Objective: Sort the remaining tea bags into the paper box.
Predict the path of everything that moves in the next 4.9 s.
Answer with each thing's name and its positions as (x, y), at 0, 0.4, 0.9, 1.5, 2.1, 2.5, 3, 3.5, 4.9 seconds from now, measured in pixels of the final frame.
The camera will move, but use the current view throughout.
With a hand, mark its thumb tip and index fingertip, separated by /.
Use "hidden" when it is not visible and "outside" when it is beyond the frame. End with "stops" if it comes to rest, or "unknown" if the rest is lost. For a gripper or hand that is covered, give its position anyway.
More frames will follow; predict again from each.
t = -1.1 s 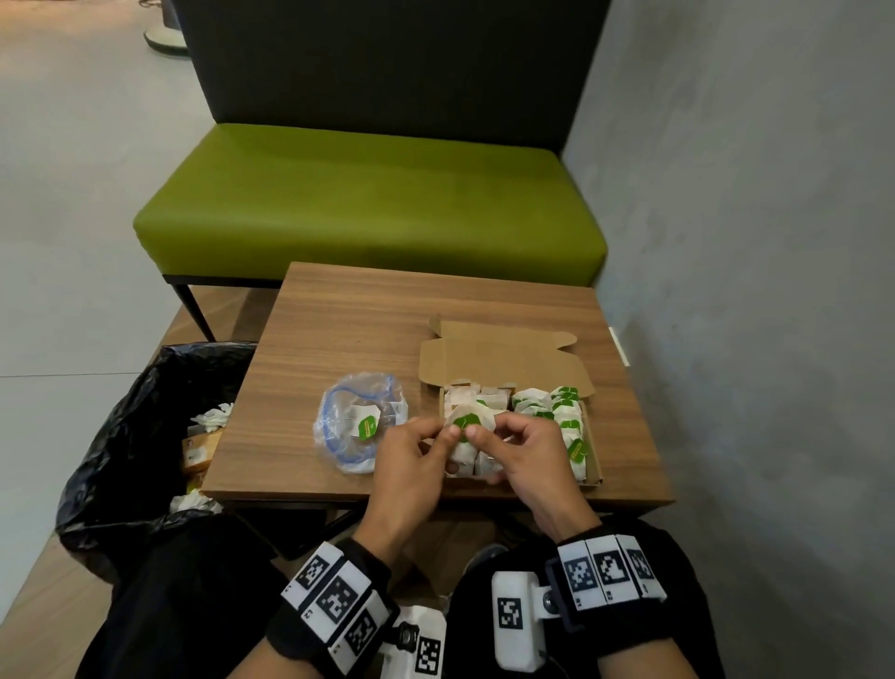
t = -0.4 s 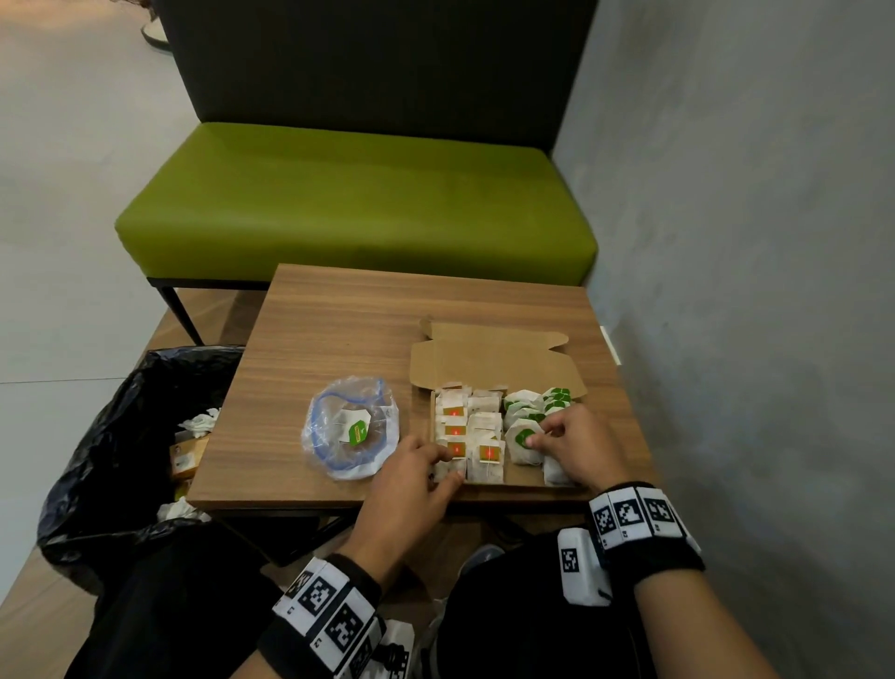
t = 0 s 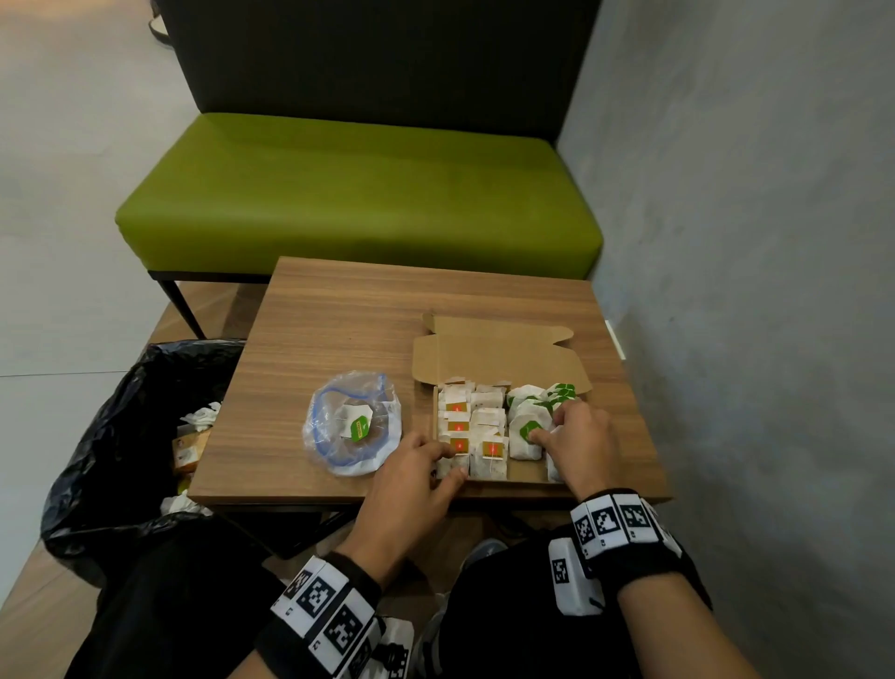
white tea bag with green tag: (358, 424) (358, 424) (360, 431) (364, 439) (400, 417) (439, 463) (481, 459) (532, 448) (533, 442)
clear plastic bag with blue zip: (352, 423) (352, 423) (373, 420) (363, 428) (355, 434) (359, 420) (359, 420) (359, 420) (382, 414)
left hand: (467, 460)/(458, 438) (467, 463)/(458, 440) (366, 406)/(367, 384) (351, 449)/(351, 416) (354, 450)/(345, 413) (435, 442)/(441, 398) (469, 447)/(481, 446) (481, 480)/(485, 454) (382, 422)/(379, 395)
right hand: (532, 432)/(550, 425) (515, 448)/(517, 451) (511, 427)/(507, 429) (367, 441)/(382, 457) (408, 423)/(412, 424) (441, 469)/(454, 470) (478, 451)/(480, 443) (531, 442)/(535, 440) (531, 455)/(526, 459)

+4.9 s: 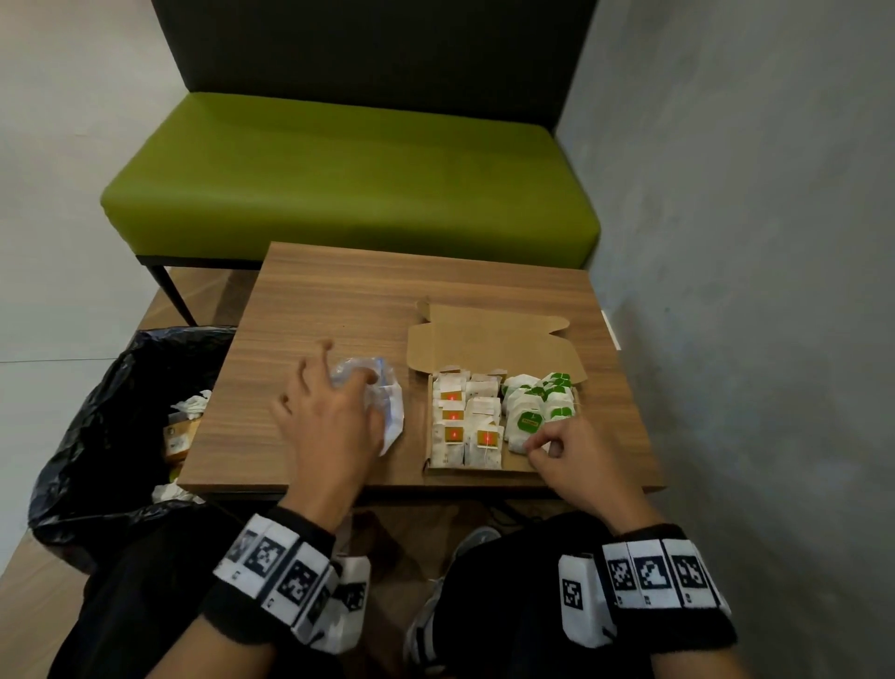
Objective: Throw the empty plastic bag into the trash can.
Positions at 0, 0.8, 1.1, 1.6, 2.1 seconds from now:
clear plastic bag with blue zip: (375, 402) (390, 488) (398, 498) (408, 530) (376, 522)
left hand: (375, 411)/(372, 383) (381, 528)/(377, 444) (371, 529)/(353, 449) (445, 577)/(434, 466) (412, 517)/(417, 494)
right hand: (526, 444)/(521, 448) (452, 458)/(459, 421) (464, 450)/(468, 458) (427, 491)/(408, 510) (399, 512)/(398, 503)

